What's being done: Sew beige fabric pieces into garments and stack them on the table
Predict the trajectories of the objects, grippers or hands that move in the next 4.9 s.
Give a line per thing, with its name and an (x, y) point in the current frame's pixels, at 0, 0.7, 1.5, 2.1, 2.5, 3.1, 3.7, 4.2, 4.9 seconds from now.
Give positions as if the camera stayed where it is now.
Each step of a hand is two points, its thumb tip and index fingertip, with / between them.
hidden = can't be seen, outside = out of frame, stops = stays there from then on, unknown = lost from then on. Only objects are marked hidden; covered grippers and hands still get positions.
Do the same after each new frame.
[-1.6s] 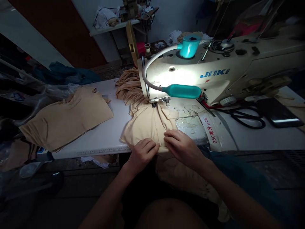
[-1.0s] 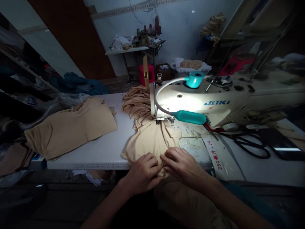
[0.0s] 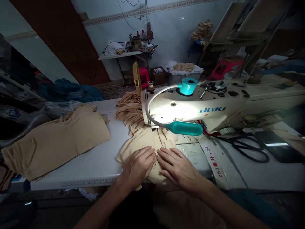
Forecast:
left hand: (155, 158)/(158, 154) (151, 146)/(156, 143) (153, 147)/(155, 147) (154, 153)/(157, 147) (154, 156)/(157, 148) (152, 154)/(157, 147) (151, 143)/(154, 137) (148, 134)/(151, 133) (139, 135)/(138, 137)
right hand: (161, 170)/(156, 157) (156, 150)/(154, 141) (161, 145)/(158, 147) (161, 151)/(156, 146) (163, 154)/(156, 148) (164, 153)/(156, 146) (161, 143)/(155, 136) (154, 149)/(153, 142) (176, 133)/(169, 131)

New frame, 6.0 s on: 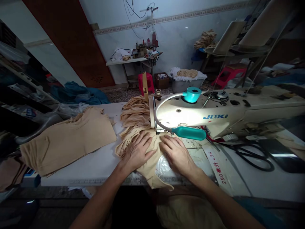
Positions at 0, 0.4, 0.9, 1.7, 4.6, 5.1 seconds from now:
beige fabric garment: (145, 153) (143, 147) (145, 147) (145, 144) (135, 115) (135, 115)
left hand: (155, 151)/(155, 139) (159, 152)/(160, 154) (160, 154)/(161, 154) (160, 147)/(160, 146) (126, 137)/(126, 135) (94, 113)/(91, 112)
right hand: (167, 150)/(160, 144) (168, 159)/(161, 151) (167, 160)/(161, 152) (175, 165)/(169, 161) unknown

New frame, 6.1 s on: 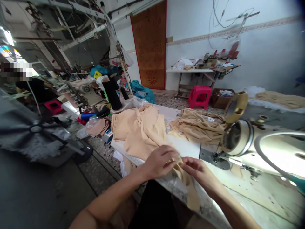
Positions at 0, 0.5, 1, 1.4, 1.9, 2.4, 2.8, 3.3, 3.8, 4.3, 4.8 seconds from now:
beige fabric garment panel: (150, 140) (210, 212) outside (231, 222) (215, 191) (229, 190) (230, 184) (234, 187) (227, 182) (226, 180) (219, 178)
left hand: (177, 166)/(180, 163) (209, 210)/(201, 203) (190, 195)/(187, 199) (203, 174)/(193, 174) (200, 151)/(193, 147) (211, 169)/(210, 166) (206, 186)/(211, 190) (214, 207)/(207, 191) (199, 188)/(186, 170) (211, 187)/(195, 176) (204, 171)/(198, 167)

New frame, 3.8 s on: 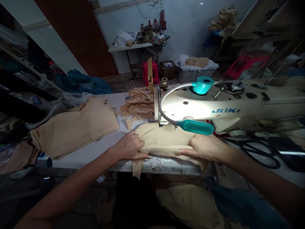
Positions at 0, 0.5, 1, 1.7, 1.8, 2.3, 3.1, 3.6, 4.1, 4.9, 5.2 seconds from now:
beige fabric garment panel: (164, 141) (163, 140) (160, 141) (163, 142) (163, 142) (172, 145) (167, 147) stops
small beige fabric piece: hidden hidden hidden (188, 208) (188, 208) (188, 208) (192, 199) (194, 208) (122, 140) (137, 128) (137, 130)
left hand: (149, 157)/(139, 148) (154, 153)/(144, 151) (150, 142)/(147, 140) (147, 141)/(145, 134) (146, 137)/(142, 132) (156, 151)/(158, 142) (218, 225)/(215, 222) (199, 199)/(194, 198) (115, 104)/(111, 108) (152, 144)/(155, 143) (151, 145)/(156, 143)
right hand: (178, 150)/(200, 154) (167, 150)/(169, 151) (168, 152)/(168, 143) (177, 158)/(177, 145) (177, 157)/(178, 144) (196, 176)/(192, 163) (223, 218)/(219, 216) (209, 217)/(200, 207) (198, 188)/(194, 189) (169, 139)/(170, 142) unknown

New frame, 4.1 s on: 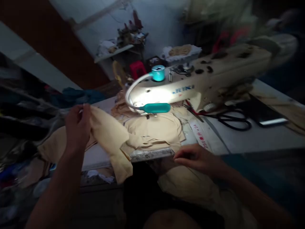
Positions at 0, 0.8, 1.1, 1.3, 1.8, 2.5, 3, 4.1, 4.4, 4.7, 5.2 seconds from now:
beige fabric garment panel: (155, 130) (155, 130) (155, 130) (155, 130) (155, 130) (155, 130) (155, 130) (155, 130) (155, 130) (148, 137) (148, 134)
small beige fabric piece: (109, 137) (125, 125) (124, 127) (124, 127) (125, 126) stops
left hand: (90, 106)/(91, 111) (140, 136)/(143, 134) (139, 136)/(143, 134) (139, 135)/(142, 133) (140, 130)/(144, 129) (140, 131)/(146, 129) (141, 131)/(145, 130) (141, 131)/(147, 129) (141, 133)/(147, 130) (141, 135)/(147, 130) (143, 136)/(147, 130)
right hand: (174, 159)/(174, 162) (152, 127)/(154, 130) unknown

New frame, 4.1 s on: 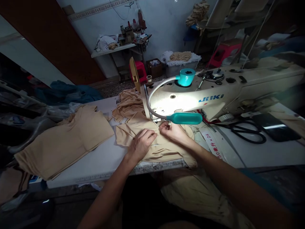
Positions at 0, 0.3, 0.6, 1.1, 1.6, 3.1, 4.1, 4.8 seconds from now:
beige fabric garment panel: (164, 146) (164, 146) (162, 146) (161, 143) (157, 142) (156, 142) (154, 137) (166, 137)
small beige fabric piece: (134, 130) (135, 130) (134, 131) (135, 130) (131, 131) (131, 130) (131, 125) (130, 126)
left hand: (152, 138)/(158, 136) (152, 140)/(158, 137) (151, 142)/(158, 137) (154, 144)/(159, 137) (152, 128)/(155, 123) (151, 128)/(154, 123) (147, 122)/(151, 120) (150, 136)/(156, 129)

